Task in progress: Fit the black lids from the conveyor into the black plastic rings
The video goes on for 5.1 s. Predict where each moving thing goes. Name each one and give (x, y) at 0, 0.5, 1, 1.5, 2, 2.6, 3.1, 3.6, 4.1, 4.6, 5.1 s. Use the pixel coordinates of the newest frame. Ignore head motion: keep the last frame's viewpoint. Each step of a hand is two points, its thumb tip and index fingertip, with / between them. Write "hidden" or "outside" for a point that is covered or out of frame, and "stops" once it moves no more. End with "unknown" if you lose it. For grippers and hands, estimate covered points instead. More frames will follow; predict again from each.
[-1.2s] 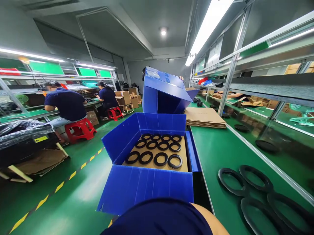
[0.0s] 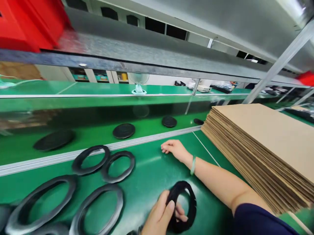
black plastic ring: (182, 207) (157, 175) (158, 175) (151, 184) (147, 182) stops
round black lid: (198, 121) (191, 121) (186, 122) (182, 122) (147, 172) (149, 175) (148, 176) (148, 177) (149, 175) (148, 175) (149, 172)
left hand: (174, 198)/(179, 205) (150, 178)/(153, 177) (154, 178)/(154, 176) (156, 196)/(148, 190) (152, 195)/(142, 184) (152, 195)/(141, 184) (151, 197)/(141, 186) (152, 196)/(142, 188) (153, 195)/(141, 189) (153, 197)/(142, 187) (153, 194)/(138, 185)
right hand: (159, 144)/(161, 147) (188, 120)/(190, 120) (187, 121)/(189, 121) (183, 119)/(183, 119) (152, 179)/(148, 178) (153, 179)/(148, 181) (153, 177)/(150, 182) (152, 179)/(151, 183) (153, 177)/(147, 179) (154, 180)/(145, 174) (151, 167)/(149, 157)

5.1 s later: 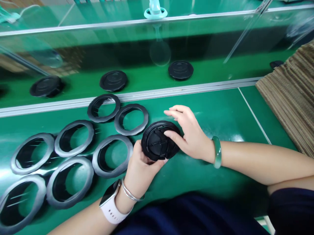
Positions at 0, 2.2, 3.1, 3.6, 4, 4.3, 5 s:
black plastic ring: hidden (30, 202) (30, 202) (30, 202) (36, 194) (51, 186) (113, 149)
black plastic ring: (32, 153) (32, 153) (32, 153) (32, 153) (28, 157) (43, 153) (123, 123)
black plastic ring: (74, 138) (74, 138) (74, 138) (74, 138) (74, 138) (75, 141) (156, 133)
black plastic ring: (21, 204) (21, 204) (21, 204) (21, 204) (48, 206) (72, 188) (144, 174)
black plastic ring: (70, 182) (70, 182) (70, 182) (70, 182) (70, 182) (86, 190) (181, 164)
black plastic ring: (104, 108) (104, 108) (104, 108) (104, 108) (104, 108) (102, 110) (181, 103)
black plastic ring: (132, 119) (132, 119) (132, 119) (132, 119) (128, 125) (132, 123) (204, 128)
left hand: (168, 157)/(151, 143) (174, 161)/(173, 151) unknown
right hand: (166, 131)/(163, 117) (186, 115)/(178, 100) unknown

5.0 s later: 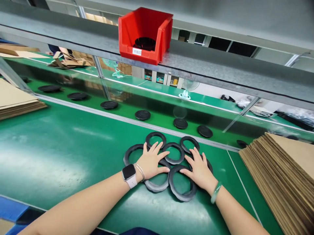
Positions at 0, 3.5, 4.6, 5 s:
black plastic ring: (136, 157) (126, 185) (125, 186) (124, 186)
round black lid: hidden (113, 185) (119, 184) (120, 184)
left hand: (170, 170)/(170, 152) (115, 207)/(116, 185) (119, 204)/(113, 191) (119, 204)/(113, 191)
right hand: (181, 171)/(184, 157) (117, 186)/(115, 185) (122, 185)/(123, 188) (124, 185)/(121, 184)

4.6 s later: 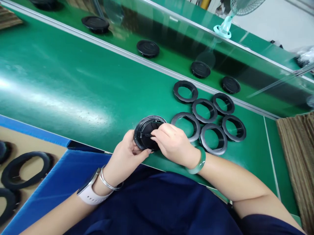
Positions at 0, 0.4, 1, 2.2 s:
black plastic ring: (150, 134) (150, 134) (147, 134) (149, 140)
left hand: (152, 150)/(143, 139) (152, 150)/(143, 138) (152, 150)/(139, 138) (145, 143)/(139, 132)
right hand: (155, 136)/(154, 138) (156, 136)/(151, 134) (156, 135)/(149, 123) (149, 143)/(154, 129)

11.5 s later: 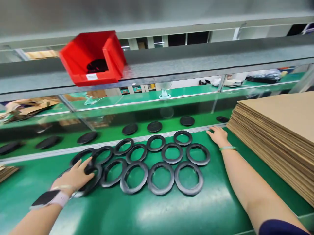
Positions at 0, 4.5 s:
right hand: (207, 130)/(208, 127) (210, 136)/(210, 136)

